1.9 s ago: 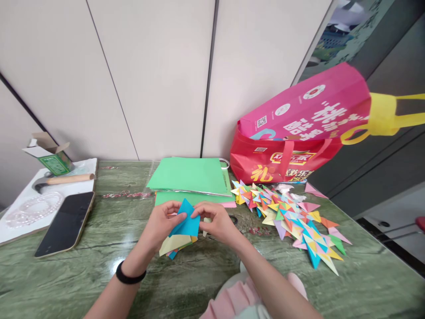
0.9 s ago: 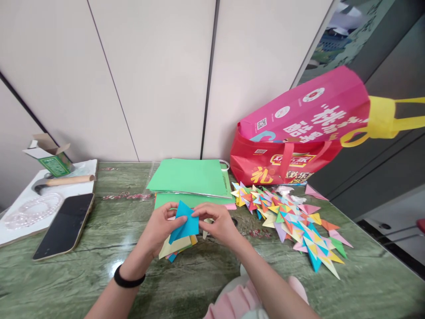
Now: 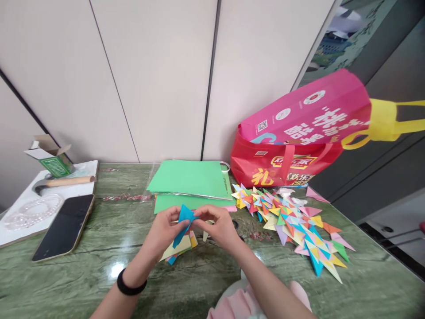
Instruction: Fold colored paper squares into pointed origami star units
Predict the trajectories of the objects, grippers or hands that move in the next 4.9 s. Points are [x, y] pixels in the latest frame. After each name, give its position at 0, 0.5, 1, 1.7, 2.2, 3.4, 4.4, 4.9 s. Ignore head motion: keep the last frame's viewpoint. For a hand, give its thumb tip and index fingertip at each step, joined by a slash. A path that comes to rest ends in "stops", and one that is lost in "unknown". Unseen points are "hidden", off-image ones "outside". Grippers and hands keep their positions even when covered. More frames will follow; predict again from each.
bright blue origami unit: [184, 222] [188, 220] [190, 222] [189, 223] [193, 226] [192, 217] [199, 220] [198, 222]
left hand: [195, 220]/[192, 218] [197, 229]/[194, 205] [197, 218]/[191, 205] [196, 221]/[191, 209] [192, 225]/[197, 213] [195, 216]/[195, 215] [193, 215]/[194, 210] [192, 214]/[193, 210]
right hand: [194, 221]/[194, 218] [198, 217]/[196, 213] [197, 215]/[193, 210] [195, 218]/[192, 214] [196, 217]/[195, 216] [195, 216]/[196, 211] [201, 215]/[201, 206] [199, 218]/[198, 209]

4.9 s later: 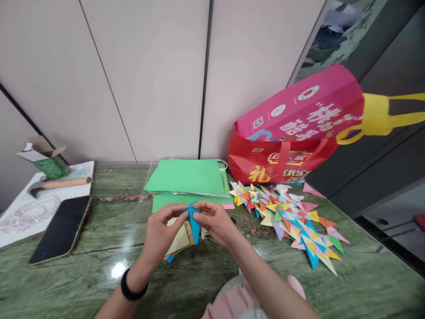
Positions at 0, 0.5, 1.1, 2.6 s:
bright blue origami unit: [194, 221] [188, 224] [191, 211] [186, 212]
left hand: [188, 213]/[189, 209] [187, 213]/[190, 212] [189, 220]/[195, 218] [193, 219]/[186, 213]
right hand: [195, 217]/[194, 208] [191, 218]/[194, 214] [194, 212]/[190, 218] [189, 218]/[194, 217]

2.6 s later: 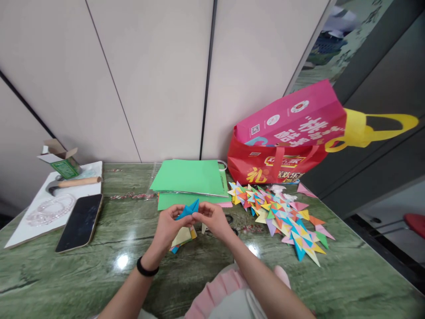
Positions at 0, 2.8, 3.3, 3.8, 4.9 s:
bright blue origami unit: [189, 210] [190, 221] stops

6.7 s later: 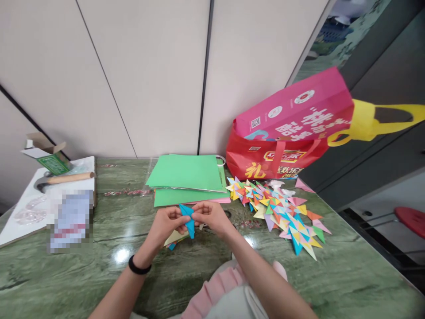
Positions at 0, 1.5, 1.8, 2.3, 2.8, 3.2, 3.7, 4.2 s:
left hand: [192, 217]/[187, 220] [191, 219]/[186, 220] [191, 215]/[185, 220] [190, 214]/[186, 208] [189, 214]/[187, 209] [189, 214]/[188, 210] [183, 205]/[185, 200] [191, 216]/[183, 223]

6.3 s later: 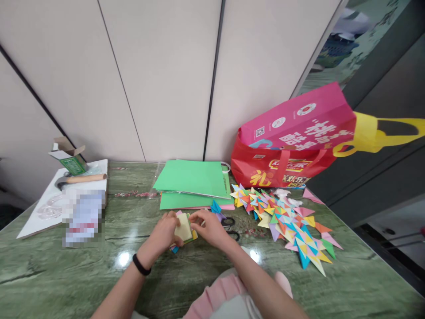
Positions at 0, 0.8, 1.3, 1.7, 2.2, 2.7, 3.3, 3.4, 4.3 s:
pale yellow paper square: [182, 229] [183, 229] [183, 228] [184, 228] [184, 228] [183, 225] [180, 215] [177, 220] [167, 227]
right hand: [193, 225]/[188, 222] [199, 232]/[186, 225] [198, 230]/[187, 225] [198, 231]/[187, 227] [199, 231]/[187, 227] [194, 235]/[183, 231] [191, 220]/[190, 219] [188, 225]/[187, 226] [187, 240]/[188, 225]

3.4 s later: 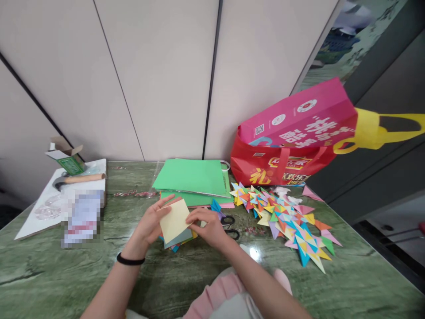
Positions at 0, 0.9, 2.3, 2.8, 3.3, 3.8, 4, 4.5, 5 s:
pale yellow paper square: [175, 220] [165, 227] [142, 229] [140, 231] [153, 236] stops
pale blue paper square: [179, 238] [179, 238] [175, 228] [176, 228] [176, 228] [173, 226] [176, 223] [184, 200] [177, 208]
left hand: [175, 206]/[176, 197] [167, 213]/[170, 210] [143, 213]/[148, 213] [138, 215]/[142, 215] [157, 215]/[160, 216] [160, 204]/[164, 204] [164, 205]/[166, 207] [171, 197]/[171, 196] [177, 205]/[178, 199]
right hand: [187, 224]/[186, 225] [186, 239]/[187, 224] [191, 236]/[194, 232] [191, 236]/[193, 233] [191, 236]/[192, 233] [191, 228]/[190, 231] [193, 225]/[193, 228] [194, 210]/[194, 215] [195, 218]/[185, 209]

